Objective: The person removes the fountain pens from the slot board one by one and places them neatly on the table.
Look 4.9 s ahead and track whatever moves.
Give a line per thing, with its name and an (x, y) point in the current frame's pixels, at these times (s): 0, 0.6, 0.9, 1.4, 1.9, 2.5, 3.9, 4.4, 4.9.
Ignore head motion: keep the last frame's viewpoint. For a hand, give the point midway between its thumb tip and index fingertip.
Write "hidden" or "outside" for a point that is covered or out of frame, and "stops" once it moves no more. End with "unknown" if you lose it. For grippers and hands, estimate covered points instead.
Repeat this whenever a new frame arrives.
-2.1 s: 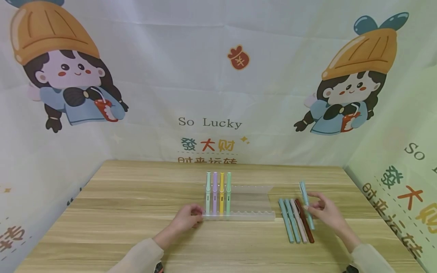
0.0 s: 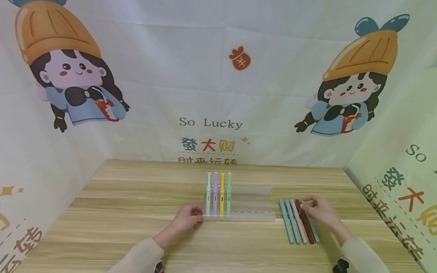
light green fountain pen: (229, 193) (229, 193) (229, 193) (229, 193) (229, 193) (229, 193) (233, 191) (242, 196) (255, 198)
right hand: (291, 198) (269, 192) (259, 193) (243, 193) (231, 191) (226, 186) (228, 182) (237, 187) (248, 189)

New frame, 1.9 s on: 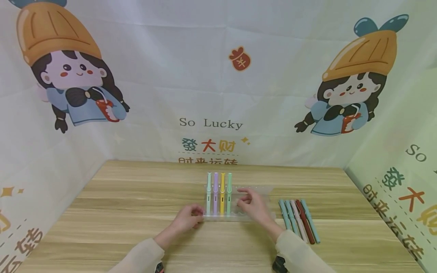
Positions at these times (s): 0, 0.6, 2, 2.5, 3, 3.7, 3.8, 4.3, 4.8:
light green fountain pen: (229, 194) (229, 194) (233, 191) (243, 196) (256, 198) (278, 201) (281, 201) (298, 207) (314, 214)
right hand: (232, 192) (226, 186) (228, 183) (237, 187) (248, 189) (268, 191) (271, 191) (286, 196) (301, 203)

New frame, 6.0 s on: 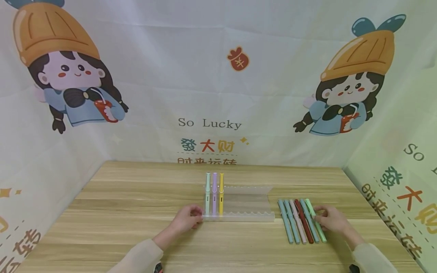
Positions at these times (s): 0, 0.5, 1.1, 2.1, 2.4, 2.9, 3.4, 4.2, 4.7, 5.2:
yellow fountain pen: (221, 194) (221, 194) (221, 194) (221, 194) (221, 194) (221, 194) (221, 194) (221, 193) (224, 189) (232, 192)
right hand: (302, 209) (301, 204) (279, 189) (240, 193) (231, 191) (222, 187) (218, 187) (218, 187) (220, 181) (226, 184)

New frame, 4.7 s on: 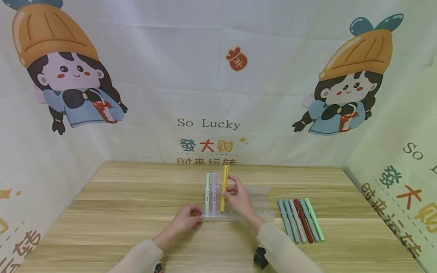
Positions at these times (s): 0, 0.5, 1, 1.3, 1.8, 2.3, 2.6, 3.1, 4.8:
yellow fountain pen: (224, 189) (231, 192) (243, 195) (251, 194) (267, 194) (284, 196) (294, 197) (307, 203) (321, 219)
right hand: (220, 181) (225, 184) (235, 186) (243, 186) (258, 186) (274, 187) (283, 188) (294, 193) (307, 209)

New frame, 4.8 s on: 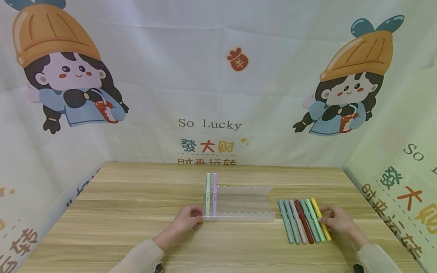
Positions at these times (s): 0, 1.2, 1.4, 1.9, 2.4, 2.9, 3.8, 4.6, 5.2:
lilac fountain pen: (214, 194) (214, 194) (214, 194) (214, 194) (214, 194) (214, 194) (214, 194) (216, 190) (224, 191)
right hand: (308, 210) (279, 187) (269, 187) (249, 188) (231, 190) (219, 191) (211, 188) (212, 184) (220, 184)

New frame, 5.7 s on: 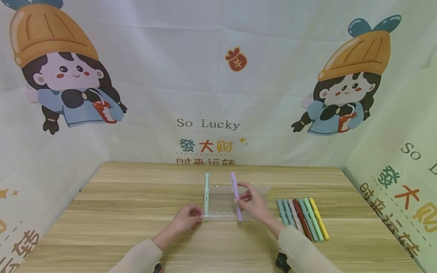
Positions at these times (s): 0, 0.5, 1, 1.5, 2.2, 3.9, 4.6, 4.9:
lilac fountain pen: (237, 196) (253, 198) (271, 198) (289, 197) (317, 201) (325, 217) stops
right hand: (231, 188) (246, 190) (262, 189) (278, 189) (305, 192) (312, 208) (286, 190) (270, 182)

